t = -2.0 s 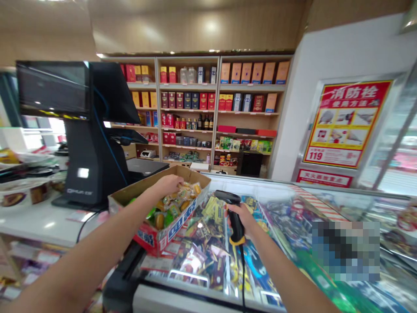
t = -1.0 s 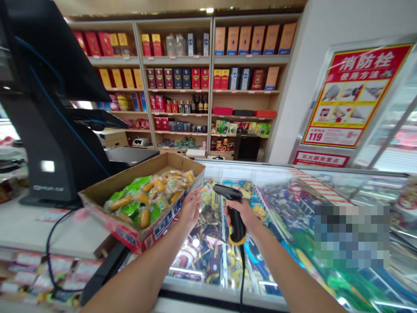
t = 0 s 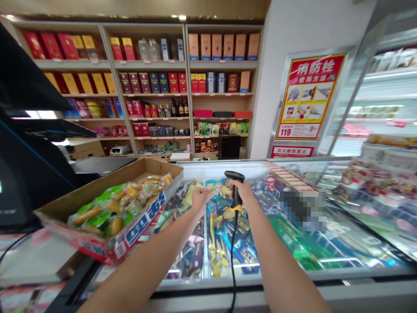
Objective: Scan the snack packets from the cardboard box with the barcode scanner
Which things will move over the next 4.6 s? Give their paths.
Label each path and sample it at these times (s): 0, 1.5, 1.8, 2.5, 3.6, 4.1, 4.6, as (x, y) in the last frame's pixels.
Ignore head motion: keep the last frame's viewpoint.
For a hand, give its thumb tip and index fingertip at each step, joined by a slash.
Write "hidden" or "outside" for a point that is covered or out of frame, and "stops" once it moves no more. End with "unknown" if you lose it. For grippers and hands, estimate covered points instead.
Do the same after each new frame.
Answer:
black and yellow barcode scanner: (236, 187) (220, 193) (215, 199) (207, 210) (232, 189) (224, 193) (221, 194)
small yellow snack packet: hidden (182, 171) (180, 195) (179, 198) (206, 191) stops
left hand: (212, 189)/(207, 191) (181, 164)/(180, 165) (185, 187)/(183, 187) (186, 191)/(186, 195) (208, 180)/(207, 178) unknown
right hand: (230, 180)/(232, 184) (213, 185)/(213, 190) (208, 192)/(207, 195) (197, 205)/(199, 212) (224, 181)/(226, 186) (215, 186)/(217, 191) (212, 188)/(215, 193)

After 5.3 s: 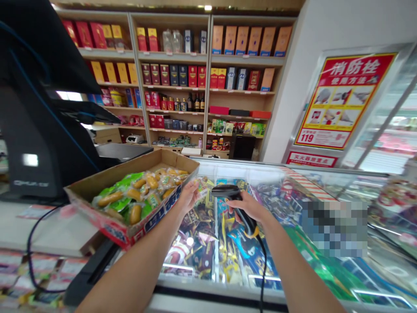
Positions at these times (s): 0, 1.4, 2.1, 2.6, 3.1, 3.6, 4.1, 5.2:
black and yellow barcode scanner: (238, 205) (257, 191) (255, 188) (253, 189) (246, 193) (231, 210) (226, 213) (251, 189)
small yellow snack packet: (203, 189) (221, 188) (231, 190) (231, 190) (231, 190) hidden hidden hidden
small yellow snack packet: hidden hidden hidden hidden (214, 169) (193, 187) (193, 186) (224, 187)
left hand: (201, 182)/(199, 181) (224, 192)/(221, 182) (197, 165)/(198, 164) unknown
right hand: (226, 203)/(229, 206) (249, 183)/(251, 188) (249, 181)/(250, 185) (245, 182)/(246, 187) (237, 187)/(238, 192) (221, 204)/(221, 207) (217, 207)/(217, 210) (245, 182)/(245, 186)

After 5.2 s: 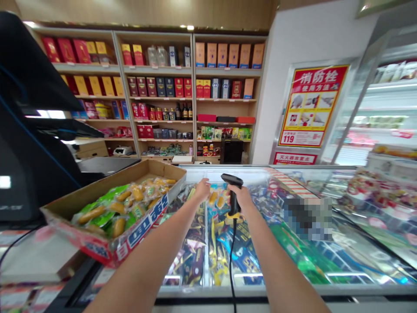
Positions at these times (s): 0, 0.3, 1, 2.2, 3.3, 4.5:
black and yellow barcode scanner: (233, 191) (231, 192) (229, 193) (219, 211) (239, 188) (232, 191)
small yellow snack packet: hidden hidden hidden (190, 197) (219, 188) hidden
left hand: (208, 187)/(210, 181) (194, 177)/(197, 176) unknown
right hand: (228, 185)/(229, 189) (226, 186)/(227, 192) (223, 187)/(223, 192) (208, 209)/(211, 215) (234, 182)/(236, 186) (225, 186)/(227, 190)

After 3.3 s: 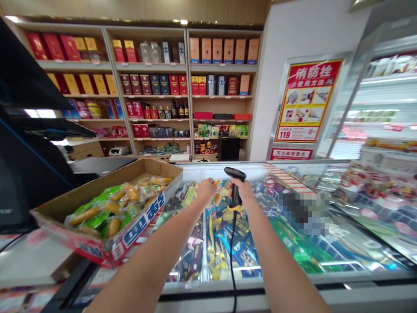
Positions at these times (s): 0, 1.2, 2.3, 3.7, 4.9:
black and yellow barcode scanner: (235, 184) (228, 188) (209, 208) (211, 208) (232, 183)
small yellow snack packet: hidden (164, 175) (181, 185) (185, 193) hidden
left hand: (215, 186)/(214, 185) (163, 176)/(162, 175) (182, 186)/(182, 184) (182, 187)/(187, 187) (196, 175)/(195, 176)
right hand: (229, 179)/(231, 183) (221, 183)/(223, 187) (201, 204)/(201, 207) (202, 209)/(204, 211) (227, 179)/(228, 182)

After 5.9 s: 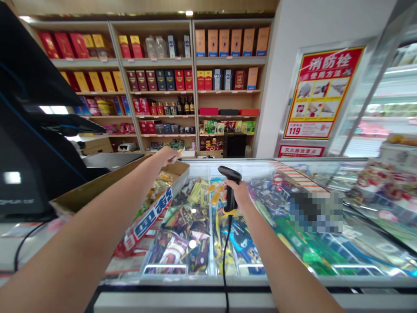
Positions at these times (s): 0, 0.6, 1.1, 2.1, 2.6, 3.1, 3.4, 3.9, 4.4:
black and yellow barcode scanner: (230, 185) (221, 200) (218, 202) (246, 179) (242, 180) (235, 183) (234, 184) (232, 185) (222, 196)
small yellow snack packet: (179, 152) (190, 180) (193, 183) (218, 174) hidden hidden hidden hidden hidden
small yellow snack packet: hidden hidden hidden hidden hidden hidden (172, 178) (175, 163) (194, 186)
left hand: (181, 154)/(177, 153) (189, 180)/(191, 177) (191, 179)/(193, 178) (220, 175)/(219, 175) (211, 173)/(211, 173) unknown
right hand: (225, 180)/(226, 185) (211, 197)/(214, 200) (208, 200)/(211, 203) (242, 174)/(242, 177) (237, 175)/(238, 178) (230, 178)/(230, 182) (229, 179)/(230, 183) (226, 181)/(228, 184) (215, 192)/(215, 196)

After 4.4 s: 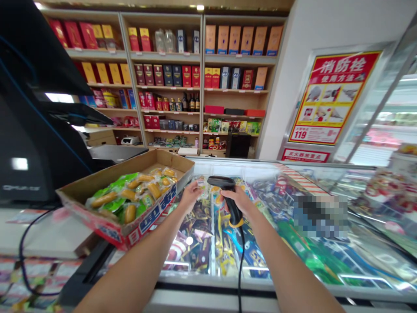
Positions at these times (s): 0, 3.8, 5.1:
black and yellow barcode scanner: (229, 197) (228, 196) (249, 181)
right hand: (222, 192)/(222, 196) (219, 193)/(220, 201) (245, 176)/(245, 180)

